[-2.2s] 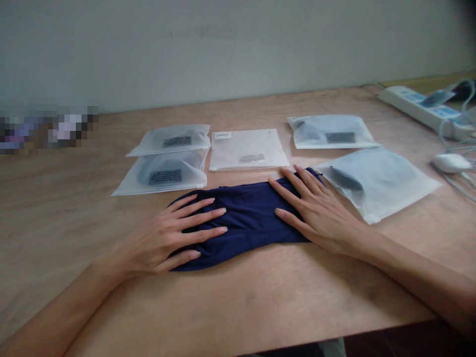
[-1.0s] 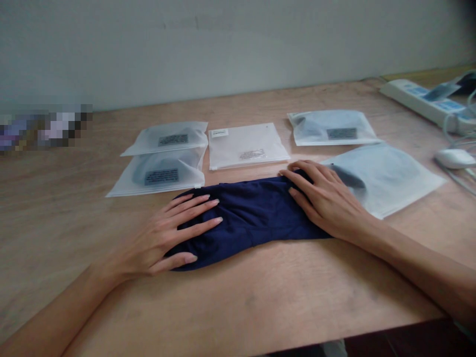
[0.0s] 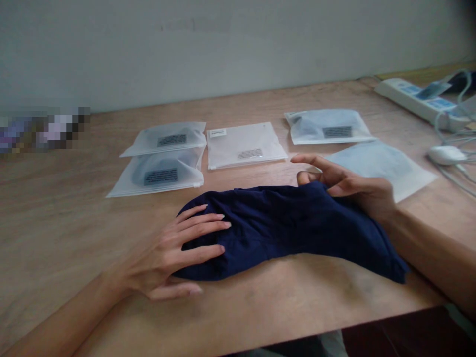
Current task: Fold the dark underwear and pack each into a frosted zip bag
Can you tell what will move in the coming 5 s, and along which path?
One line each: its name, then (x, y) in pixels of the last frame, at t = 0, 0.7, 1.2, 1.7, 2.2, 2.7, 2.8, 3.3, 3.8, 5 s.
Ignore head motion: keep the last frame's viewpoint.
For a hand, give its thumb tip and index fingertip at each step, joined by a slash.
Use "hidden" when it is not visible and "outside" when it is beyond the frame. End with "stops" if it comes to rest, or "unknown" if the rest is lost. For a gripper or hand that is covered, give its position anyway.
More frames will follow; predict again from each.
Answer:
navy underwear: (279, 221) (269, 226) (294, 210) (247, 240) (227, 238) (237, 225) (236, 223) (245, 215) (245, 214) (231, 222)
left hand: (200, 287)/(225, 252) (195, 246)/(203, 234) (207, 277)/(229, 241) (208, 283)/(224, 236) (200, 244)/(212, 225) (205, 279)/(231, 237) (203, 281)/(230, 238) (207, 268)/(229, 233) (206, 276)/(228, 231) (200, 263)/(219, 239)
right hand: (324, 179)/(289, 161) (294, 202)/(307, 202) (316, 186)/(290, 158) (260, 206)/(240, 181) (250, 244)/(228, 225) (258, 234)/(236, 212) (261, 230)/(238, 210) (268, 195)/(271, 172) (271, 212)/(260, 175) (255, 279)/(246, 253)

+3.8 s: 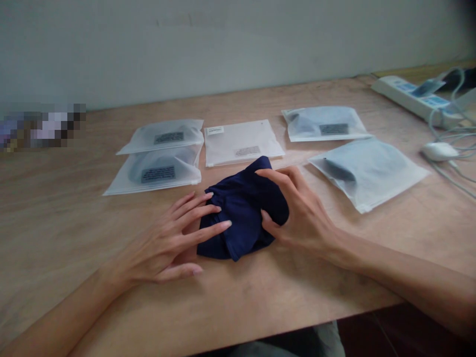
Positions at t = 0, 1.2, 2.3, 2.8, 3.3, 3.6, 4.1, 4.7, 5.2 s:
navy underwear: (242, 210) (229, 219) (237, 214) (255, 193) (243, 204) (237, 221) (229, 243) (239, 215) (253, 206)
frosted zip bag with white label: (242, 142) (242, 142) (242, 142) (242, 142) (243, 141) (252, 154) (251, 166) (245, 164) (253, 171)
left hand: (203, 271)/(225, 227) (198, 259)/(216, 236) (198, 242)/(222, 232) (208, 196)/(215, 168) (226, 175)/(226, 158) (224, 177)/(229, 172) (214, 195)/(225, 192) (215, 203)/(228, 195) (225, 208)/(237, 201)
right hand: (268, 208)/(257, 171) (252, 273)/(243, 249) (248, 245)/(252, 229) (277, 200)/(266, 199) (267, 209)/(258, 208) (263, 225)/(255, 224) (259, 262)/(240, 252) (263, 209)/(241, 194) (281, 196)/(263, 185)

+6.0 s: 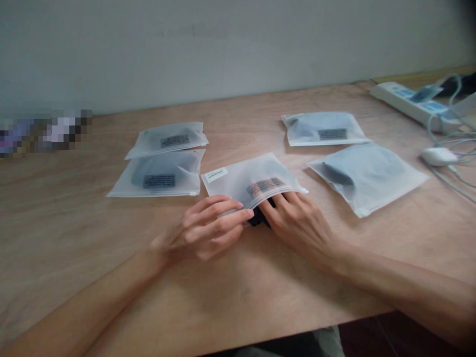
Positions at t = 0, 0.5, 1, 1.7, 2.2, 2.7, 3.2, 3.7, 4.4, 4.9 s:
navy underwear: (254, 200) (250, 190) (245, 186) (253, 179) (256, 176) (254, 184) (258, 177) (244, 176) (236, 167) (234, 171)
frosted zip bag with white label: (251, 183) (251, 187) (251, 186) (264, 182) (261, 179) (260, 185) (261, 181) (246, 179) (237, 170) (233, 174)
left hand: (235, 227)/(249, 224) (234, 231)/(251, 222) (228, 221)/(234, 223) (215, 212)/(228, 206) (216, 213)/(225, 212) (234, 229)/(245, 228) (223, 217)/(225, 222) (206, 201)/(206, 207) (196, 191)/(195, 198) (213, 196)/(213, 192)
right hand: (273, 206)/(259, 199) (267, 205)/(255, 202) (258, 212)/(255, 206) (267, 209)/(259, 200) (261, 212)/(259, 205) (252, 239)/(251, 243) (263, 219)/(262, 225) (272, 204)/(270, 209) (285, 191)/(285, 200) (276, 199)/(277, 208)

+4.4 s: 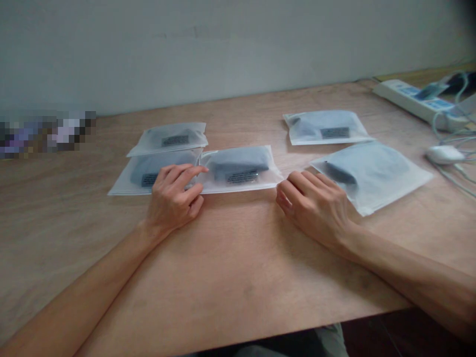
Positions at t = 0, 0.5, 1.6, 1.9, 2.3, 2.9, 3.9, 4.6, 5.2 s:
navy underwear: (238, 166) (236, 170) (185, 126) (164, 137) (162, 140) stops
frosted zip bag with white label: (239, 169) (235, 173) (187, 129) (161, 137) (159, 142) stops
frosted zip bag: (370, 176) (370, 176) (370, 176) (370, 176) (370, 176) (370, 176) (370, 176) (368, 174) (267, 194)
navy underwear: (364, 172) (364, 172) (364, 172) (364, 172) (364, 172) (364, 172) (364, 172) (360, 168) (265, 189)
left hand: (199, 190)/(197, 197) (215, 195)/(216, 190) (200, 174)/(196, 165) (176, 164)/(173, 153) (199, 205)/(211, 184) (232, 248)/(241, 203) unknown
right hand: (287, 190)/(288, 198) (278, 197)/(280, 207) (268, 209)/(257, 199) (261, 209)/(249, 187) (258, 217)/(247, 185) (256, 221)/(246, 186) (257, 214)/(248, 182) (314, 179)/(330, 152) (248, 228)/(245, 193)

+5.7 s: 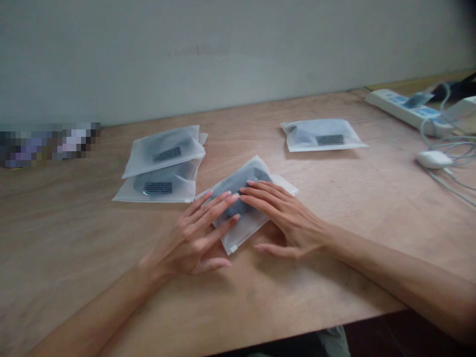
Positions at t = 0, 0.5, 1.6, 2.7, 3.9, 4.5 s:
frosted zip bag: (244, 201) (251, 194) (249, 189) (241, 182) (243, 187) (243, 185)
navy underwear: (242, 195) (248, 190) (248, 185) (242, 177) (242, 182) (243, 181)
left hand: (235, 263)/(243, 220) (223, 234)/(230, 234) (213, 220)/(220, 222) (208, 209)/(210, 210) (221, 218)/(221, 217) (214, 217)/(220, 219)
right hand: (258, 245)/(243, 198) (257, 220)/(246, 208) (262, 219)/(260, 224) (287, 199)/(286, 204) (262, 229)/(247, 222) (257, 229)/(242, 214)

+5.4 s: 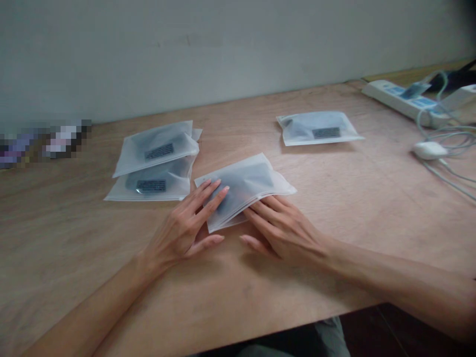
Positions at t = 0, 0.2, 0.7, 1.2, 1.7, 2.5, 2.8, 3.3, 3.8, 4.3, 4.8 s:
frosted zip bag: (242, 190) (243, 191) (244, 195) (240, 189) (239, 164) (236, 159) stops
navy underwear: (242, 188) (246, 212) (241, 234) (231, 257) (240, 230) (247, 217) (249, 219) (250, 217) (239, 213) (231, 218) (235, 215)
left hand: (224, 236)/(227, 192) (221, 239)/(226, 193) (218, 243)/(230, 198) (214, 216)/(222, 196) (214, 213)/(220, 191) (202, 210)/(213, 192) (220, 273)/(233, 249) (222, 280)/(233, 250) (199, 249)/(194, 245) (170, 220)/(174, 217) (178, 214)/(179, 199)
right hand: (243, 236)/(244, 216) (248, 239)/(252, 235) (247, 253)/(234, 252) (250, 260)/(234, 251) (253, 253)/(238, 234) (260, 191)/(260, 168) (266, 192)/(258, 181) (257, 219)/(251, 216) (282, 191)/(278, 170) (282, 180)/(290, 180) (286, 177)/(282, 168)

